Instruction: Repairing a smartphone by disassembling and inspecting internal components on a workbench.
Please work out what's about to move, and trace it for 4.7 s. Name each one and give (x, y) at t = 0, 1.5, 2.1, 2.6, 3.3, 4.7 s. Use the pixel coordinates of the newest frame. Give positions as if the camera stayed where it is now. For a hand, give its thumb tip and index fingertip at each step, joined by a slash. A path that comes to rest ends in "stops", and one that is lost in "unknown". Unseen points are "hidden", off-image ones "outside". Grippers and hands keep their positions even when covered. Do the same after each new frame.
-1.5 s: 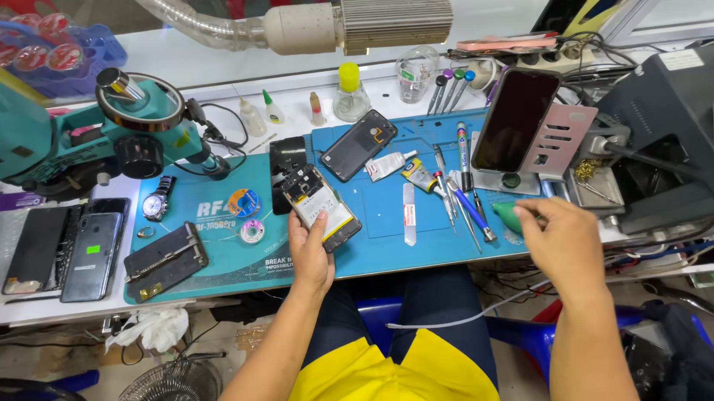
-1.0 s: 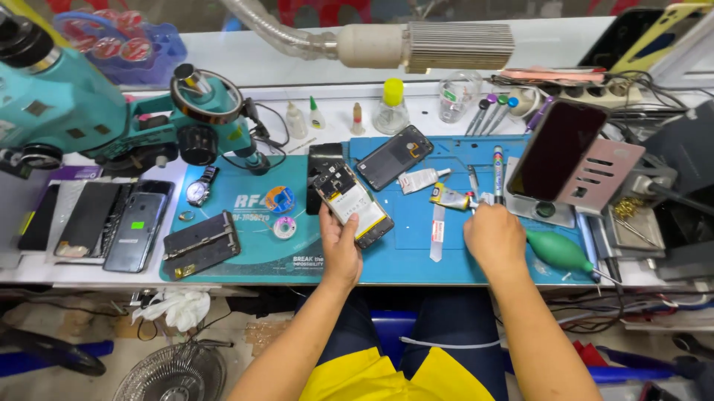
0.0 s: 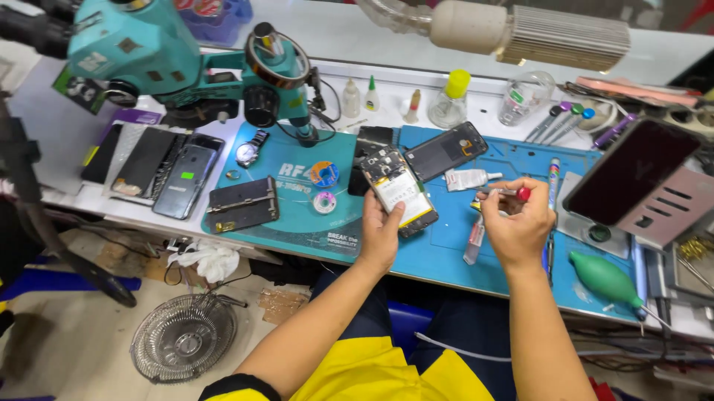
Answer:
opened smartphone with exposed battery: (398, 190) (406, 191) (409, 192) (405, 193) (402, 192) (414, 195)
silver precision screwdriver with red cap: (502, 193) (491, 192) (680, 288) (654, 273) (486, 243) (461, 235)
left hand: (404, 203)/(380, 179) (417, 203)/(419, 190) (415, 206)/(418, 196) (411, 207)/(415, 196) (413, 206)/(414, 189) (420, 209)/(425, 213)
right hand: (494, 192)/(509, 188) (487, 192)/(505, 186) (681, 294)/(700, 294) (654, 283)/(668, 285) (492, 246)/(502, 254) (462, 238)/(474, 255)

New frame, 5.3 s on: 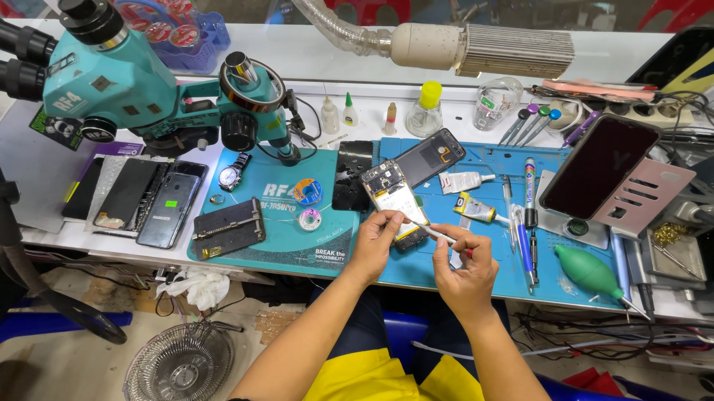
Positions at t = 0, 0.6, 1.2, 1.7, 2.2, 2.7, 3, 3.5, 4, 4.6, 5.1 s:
silver precision screwdriver with red cap: (444, 238) (468, 228) (444, 230) (440, 225) (443, 225) (433, 222) (432, 222) (434, 224) (429, 224) (431, 223) (439, 224)
left hand: (398, 215)/(406, 222) (411, 212)/(415, 203) (398, 208)/(409, 196) (409, 226)/(413, 198) (406, 229)/(413, 199) stops
right hand: (444, 238)/(455, 251) (465, 226)/(480, 222) (444, 231)/(454, 228) (429, 224)/(450, 207) (436, 220)/(443, 207) (440, 223)/(450, 196) (435, 223)/(445, 199) (433, 221)/(444, 206) (431, 227)/(440, 201) (432, 224)/(440, 200) (440, 224)/(454, 202)

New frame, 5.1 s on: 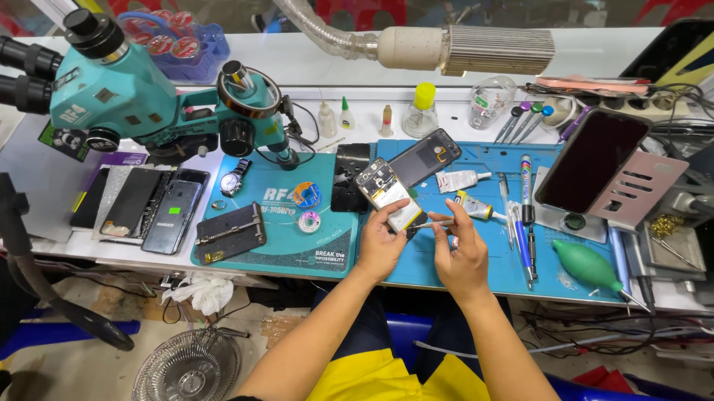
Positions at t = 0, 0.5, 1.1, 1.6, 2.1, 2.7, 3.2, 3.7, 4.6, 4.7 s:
opened smartphone with exposed battery: (390, 197) (359, 200) (385, 201) (389, 204) (389, 204) (404, 209) (405, 212) (407, 211) stops
silver precision screwdriver with red cap: (435, 224) (446, 218) (464, 218) (451, 226) (449, 226) (475, 229) (463, 231) (467, 231) stops
left hand: (406, 232)/(408, 199) (380, 227)/(370, 203) (407, 216)/(404, 204) (407, 217)/(408, 213) (406, 219)/(405, 218) (407, 220)/(420, 222) (410, 225)/(422, 229) (418, 230)/(428, 232) stops
right hand: (436, 224)/(448, 201) (450, 218)/(456, 220) (468, 216)/(479, 219) (455, 225)/(466, 225) (453, 224)/(464, 226) (478, 228)/(490, 228) (466, 231)/(478, 225) (467, 232)/(479, 221) (467, 221)/(485, 225) (465, 220)/(485, 223)

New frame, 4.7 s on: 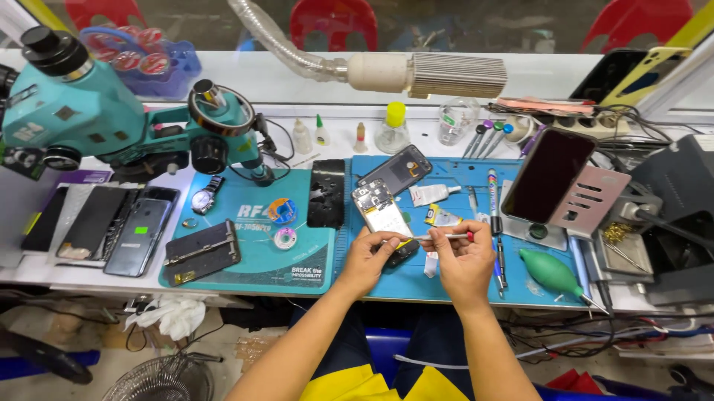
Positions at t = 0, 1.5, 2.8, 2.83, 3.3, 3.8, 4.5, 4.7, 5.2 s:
opened smartphone with exposed battery: (385, 221) (376, 214) (374, 215) (374, 215) (379, 215) (377, 214) (377, 214) (359, 211) (337, 212)
silver precision screwdriver with red cap: (442, 236) (426, 238) (428, 230) (430, 230) (424, 229) (422, 230) (418, 230) (428, 227) (414, 223)
left hand: (396, 240)/(403, 237) (376, 226)/(391, 215) (386, 248)/(393, 219) (387, 248)/(393, 219) (392, 248)/(397, 218) (390, 246)/(396, 216) (387, 247)/(395, 218) (381, 238)/(363, 199) (363, 232)/(338, 200)
right hand: (435, 229)/(454, 231) (423, 233)/(436, 233) (418, 229)/(422, 209) (417, 229)/(424, 210) (426, 227)/(427, 202) (422, 225)/(431, 206) (418, 230)/(426, 209) (435, 224)/(441, 208) (420, 222)/(421, 230)

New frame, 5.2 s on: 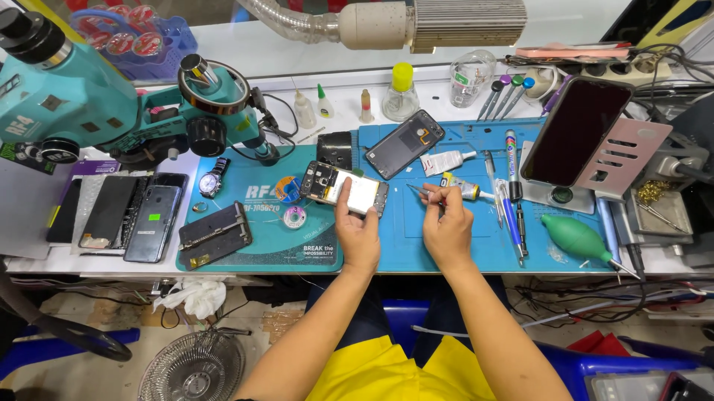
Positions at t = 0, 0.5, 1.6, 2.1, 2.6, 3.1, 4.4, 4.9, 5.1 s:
opened smartphone with exposed battery: (345, 190) (371, 189) (374, 190) (375, 189) stops
silver precision screwdriver with red cap: (426, 197) (451, 197) (433, 205) (431, 206) (428, 207) (434, 215) (431, 217) (431, 215) (431, 210)
left hand: (373, 209)/(346, 178) (390, 203)/(381, 183) (382, 198)/(391, 198) (383, 198)/(392, 199) (394, 205)/(400, 207) stops
right hand: (433, 195)/(434, 204) (461, 194)/(465, 196) (442, 203)/(448, 205) (440, 203)/(446, 205) (437, 201)/(441, 202) (439, 212)/(440, 209) (432, 210)/(432, 192) (433, 209)/(433, 189) (429, 213)/(440, 180)

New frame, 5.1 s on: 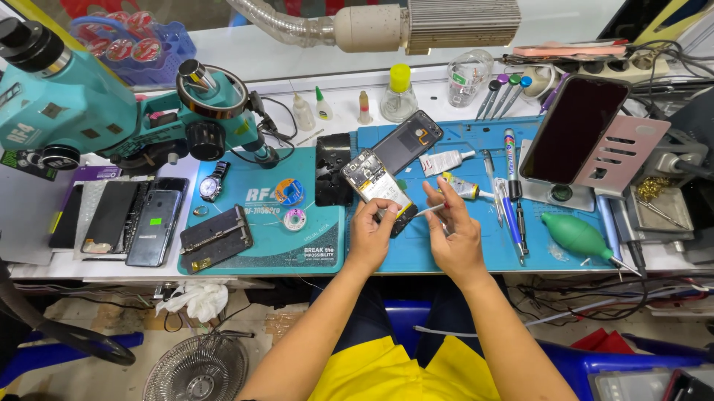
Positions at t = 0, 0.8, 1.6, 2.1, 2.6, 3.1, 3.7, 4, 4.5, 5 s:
silver precision screwdriver with red cap: (431, 209) (450, 206) (434, 205) (439, 205) (437, 203) (453, 208) (452, 207) (453, 208) (452, 209) (446, 204)
left hand: (392, 206)/(396, 210) (385, 203)/(397, 211) (390, 204)/(399, 210) (388, 203)/(400, 210) (392, 205)/(400, 212) (395, 206)/(406, 194) stops
right hand: (428, 212)/(439, 180) (439, 208)/(473, 180) (426, 206)/(457, 181) (432, 207)/(463, 182) (427, 203)/(458, 175) (447, 207)/(478, 181) (442, 207)/(467, 182) (443, 208)/(468, 183) (442, 210)/(465, 184) (446, 204)/(451, 178)

